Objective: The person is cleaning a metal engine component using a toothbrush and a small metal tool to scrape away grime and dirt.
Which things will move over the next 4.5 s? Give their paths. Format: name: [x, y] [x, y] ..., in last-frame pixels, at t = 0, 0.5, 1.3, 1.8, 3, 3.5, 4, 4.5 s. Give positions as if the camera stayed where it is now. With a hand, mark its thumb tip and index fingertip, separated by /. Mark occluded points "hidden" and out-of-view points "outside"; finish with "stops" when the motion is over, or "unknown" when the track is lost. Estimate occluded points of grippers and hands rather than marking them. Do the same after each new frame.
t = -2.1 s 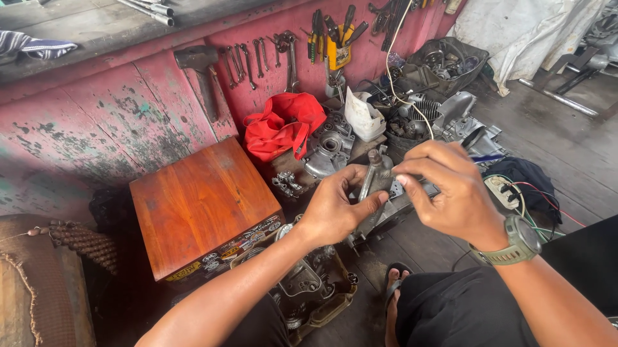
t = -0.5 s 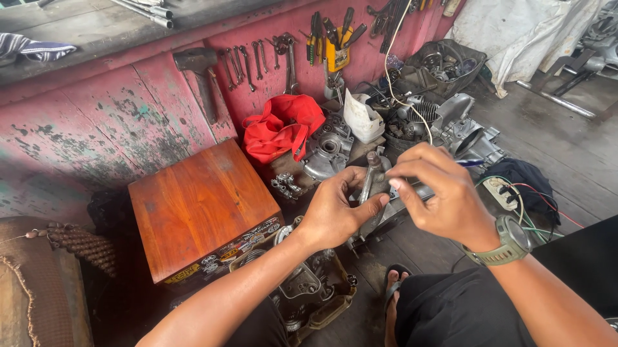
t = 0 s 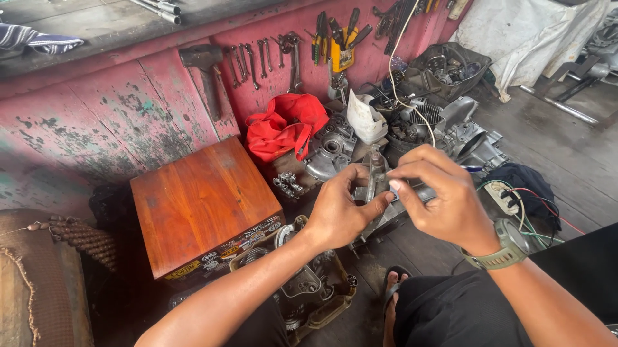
blue-handled toothbrush: [439, 171] [440, 167] [443, 170] [444, 170] [443, 173] [444, 174] [464, 165] [445, 173]
left hand: [388, 196]/[370, 187] [388, 196]/[372, 188] [391, 194]/[376, 186] [392, 195]/[377, 185] [393, 195]/[387, 192] [390, 189]/[380, 193] [388, 196]/[372, 185] [385, 192]/[383, 185]
right hand: [394, 178]/[389, 180] [398, 174]/[398, 178] [401, 184]/[398, 188] [400, 186]/[396, 191] [401, 191]/[413, 196] [398, 185]/[412, 196] [413, 176]/[429, 182] [395, 191]/[412, 195]

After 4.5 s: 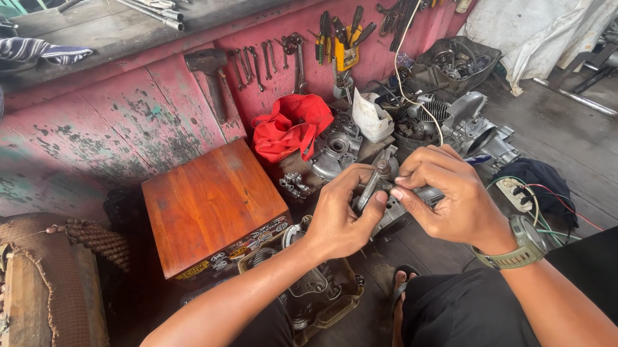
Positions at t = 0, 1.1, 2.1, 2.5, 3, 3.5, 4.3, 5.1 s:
round grey metal engine cover: [376, 181] [370, 173] [362, 169] [362, 167] [367, 171] [370, 174] [375, 182] [374, 181]
blue-handled toothbrush: [444, 171] [456, 168] [427, 172] [439, 169] [432, 170] [439, 171] [441, 171] [443, 177]
left hand: [384, 192]/[382, 185] [380, 187]/[371, 176] [381, 187]/[367, 187] [377, 182]/[360, 184] [381, 188]/[364, 186] [380, 195]/[370, 186] [380, 205]/[379, 190] [380, 202]/[374, 191]
right hand: [395, 190]/[411, 193] [400, 176]/[415, 182] [378, 189]/[391, 191] [391, 179]/[410, 188] [384, 183]/[401, 189] [387, 190]/[399, 196] [387, 187]/[404, 193] [384, 190]/[395, 200]

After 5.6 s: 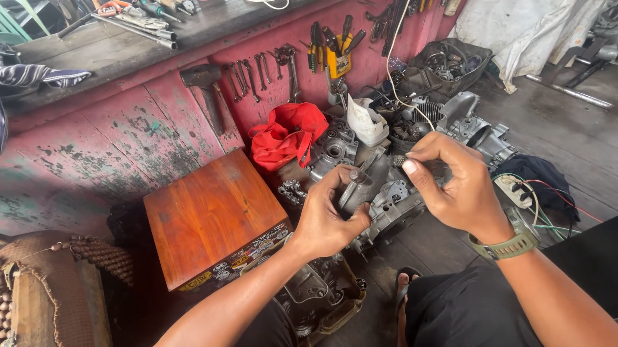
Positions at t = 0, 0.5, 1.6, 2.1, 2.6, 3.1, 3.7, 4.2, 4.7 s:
round grey metal engine cover: [365, 181] [365, 185] [363, 185] [369, 187] [369, 192] [371, 193] stops
blue-handled toothbrush: [439, 162] [435, 171] [430, 172] [438, 169] [436, 173] [433, 178] [440, 174] [438, 178] [439, 179]
left hand: [366, 205]/[358, 191] [365, 202]/[358, 192] [374, 202]/[363, 194] [379, 212]/[366, 192] [382, 212]/[373, 194] [381, 214]/[373, 200] [381, 210]/[371, 197] [384, 210]/[373, 200] [385, 209]/[376, 200]
right hand: [410, 157]/[412, 165] [389, 180]/[392, 182] [377, 185]/[387, 193] [388, 181]/[398, 188] [384, 190]/[392, 193] [383, 194]/[390, 201] [389, 191]/[397, 195] [384, 196]/[391, 201] [386, 197]/[395, 197]

